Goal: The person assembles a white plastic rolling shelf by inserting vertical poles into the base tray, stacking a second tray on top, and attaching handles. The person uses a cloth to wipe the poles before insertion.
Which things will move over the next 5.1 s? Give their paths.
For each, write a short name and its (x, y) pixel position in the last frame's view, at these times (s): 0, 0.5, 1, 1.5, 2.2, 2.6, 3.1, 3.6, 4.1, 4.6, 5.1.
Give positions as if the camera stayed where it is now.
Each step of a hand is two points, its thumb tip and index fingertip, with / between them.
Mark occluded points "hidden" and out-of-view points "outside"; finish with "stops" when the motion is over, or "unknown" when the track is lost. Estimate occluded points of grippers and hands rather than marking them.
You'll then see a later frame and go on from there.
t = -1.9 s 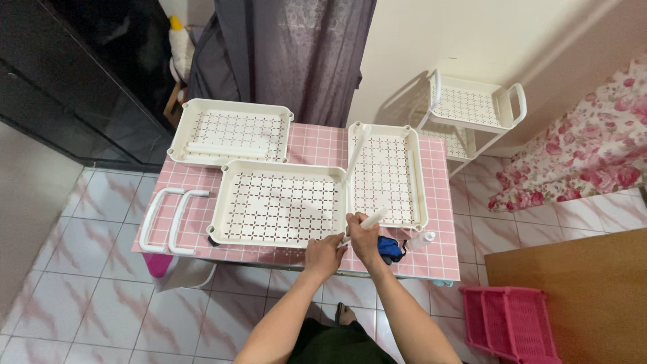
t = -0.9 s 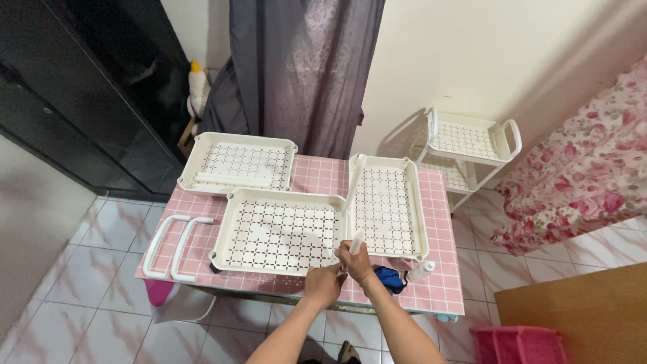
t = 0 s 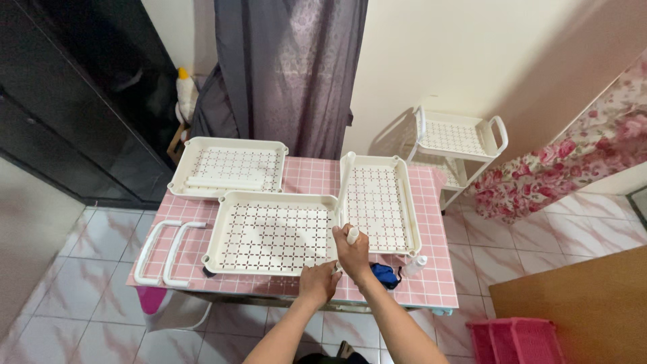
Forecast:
white plastic pole: (402, 212) (402, 212) (402, 212) (402, 212) (402, 212) (402, 212) (400, 209) (405, 186) (388, 163) (294, 211) (241, 246)
left hand: (339, 275)/(336, 264) (338, 276)/(337, 264) (339, 277)/(334, 261) (347, 285)/(339, 261) (399, 248)/(395, 239) (402, 239)/(399, 240) (402, 239)/(399, 243) (410, 216)/(404, 217) (404, 196)/(398, 192) (263, 197)/(225, 162) (216, 260)/(218, 247)
right hand: (336, 229)/(344, 245) (335, 233)/(343, 248) (347, 253)/(341, 233) (401, 274)/(412, 245) (421, 240)/(418, 231) (416, 241)/(412, 236) (411, 241)/(405, 239) (410, 232)/(414, 217) (406, 227)/(410, 209) (352, 267)/(350, 246) (248, 245)/(246, 237)

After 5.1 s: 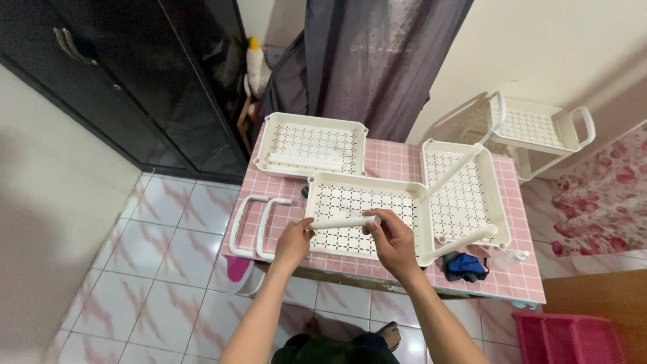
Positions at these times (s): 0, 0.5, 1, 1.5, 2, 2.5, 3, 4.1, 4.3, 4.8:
white plastic pole: (344, 222) (330, 223) (302, 220) (304, 217) (308, 210) (308, 216) (303, 214) stops
left hand: (310, 233)/(310, 220) (304, 238)/(307, 230) (310, 233)/(304, 215) (319, 217)/(315, 212) (322, 204)/(318, 217) (323, 214)/(320, 224) (316, 208)/(316, 219) (321, 239)/(298, 237) (363, 235)/(355, 219) (447, 207)/(441, 178)
right hand: (370, 223)/(366, 215) (346, 214)/(346, 208) (297, 215)/(299, 200) (317, 261)/(321, 228) (322, 257)/(318, 243) (320, 257)/(315, 243) (319, 256)/(318, 244) (334, 248)/(339, 219) (372, 234)/(376, 208) (493, 205)/(497, 178)

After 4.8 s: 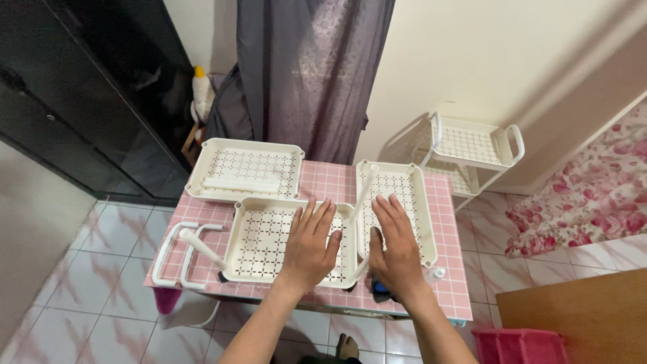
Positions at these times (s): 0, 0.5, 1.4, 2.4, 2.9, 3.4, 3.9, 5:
white plastic pole: hidden hidden (366, 216) (375, 198) (311, 194) (269, 192) (266, 188) (229, 179)
left hand: (339, 234)/(332, 205) (343, 234)/(339, 220) (338, 239)/(333, 224) (324, 227)/(328, 209) (241, 204)/(246, 182) (230, 203)/(233, 192) (241, 212)/(244, 201) (246, 184)/(242, 182)
right hand: (376, 231)/(374, 204) (372, 232)/(373, 230) (363, 239)/(374, 243) (416, 185)/(427, 172) (320, 196)/(325, 187) (271, 191)/(275, 187) (259, 185)/(264, 185) (247, 214)/(247, 194)

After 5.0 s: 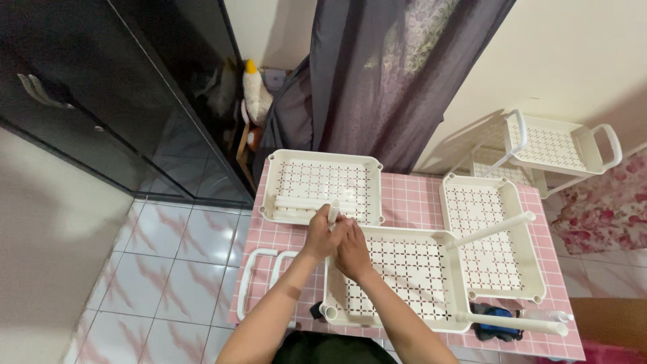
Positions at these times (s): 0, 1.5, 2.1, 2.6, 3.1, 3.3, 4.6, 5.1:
white perforated tray with wheels: (394, 278) (398, 280) (399, 276) (396, 277) (407, 298) (410, 299) (396, 296) (388, 281)
left hand: (349, 221)/(342, 218) (348, 215)/(342, 221) (346, 209)/(343, 221) (347, 224)/(334, 203) (318, 304)/(320, 270) (313, 291)/(325, 285) (316, 288)/(323, 301) (329, 321)/(314, 317)
right hand: (336, 245)/(336, 223) (332, 259)/(339, 236) (335, 255)/(341, 239) (344, 255)/(353, 233) (515, 311)/(553, 317) (534, 316)/(555, 310) (511, 299)/(515, 321) (488, 333)/(496, 320)

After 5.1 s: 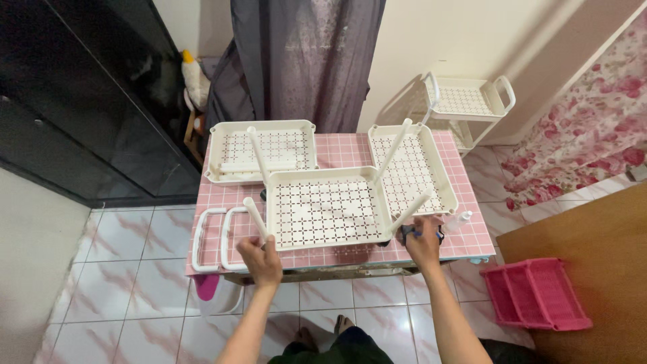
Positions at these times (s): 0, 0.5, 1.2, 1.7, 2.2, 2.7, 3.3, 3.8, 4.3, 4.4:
blue and grey cloth: (414, 234) (422, 234) (400, 255) (360, 200) (319, 209) (284, 203) (276, 179) (286, 222) (294, 221) (274, 203)
left hand: (271, 236)/(260, 237) (359, 259)/(353, 243) (308, 243)/(281, 249) (278, 241)/(271, 239) (275, 241)/(273, 238) (277, 241)/(276, 233) (278, 239)/(274, 223) (277, 238)/(271, 223) (276, 236)/(273, 227) (276, 236)/(273, 229)
right hand: (409, 231)/(416, 221) (408, 251)/(416, 229) (397, 254)/(397, 246) (359, 215)/(366, 199) (329, 223)/(324, 209) (299, 220)/(291, 205) (291, 200)/(287, 182) (309, 237)/(297, 235) (313, 235)/(309, 234) (295, 221)/(286, 215)

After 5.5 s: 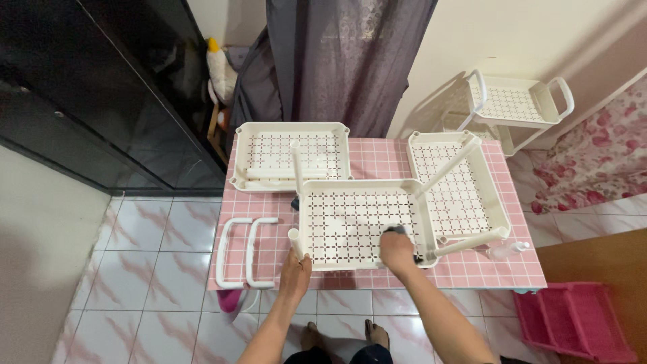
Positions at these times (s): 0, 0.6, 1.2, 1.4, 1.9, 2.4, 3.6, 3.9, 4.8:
blue and grey cloth: (396, 235) (409, 272) (478, 272) (470, 263) (482, 266) stops
white perforated tray: (456, 187) (456, 187) (456, 187) (456, 187) (465, 185) (508, 123) (413, 174) (409, 177) (409, 182)
white perforated tray with wheels: (364, 224) (367, 225) (379, 232) stops
left hand: (306, 256)/(303, 245) (306, 254)/(295, 253) (410, 281)/(398, 272) (438, 277)/(431, 266) (437, 253)/(430, 245) (439, 189)/(429, 178) (307, 209)/(302, 190) (301, 210)/(301, 192) (289, 214)/(295, 207)
right hand: (388, 246)/(387, 246) (413, 272)/(405, 258) (468, 276)/(460, 263) (452, 259)/(458, 248) (462, 226)/(456, 222) (514, 176)/(504, 173) (519, 193)/(505, 178) (516, 193)/(502, 179) (524, 205)/(500, 184)

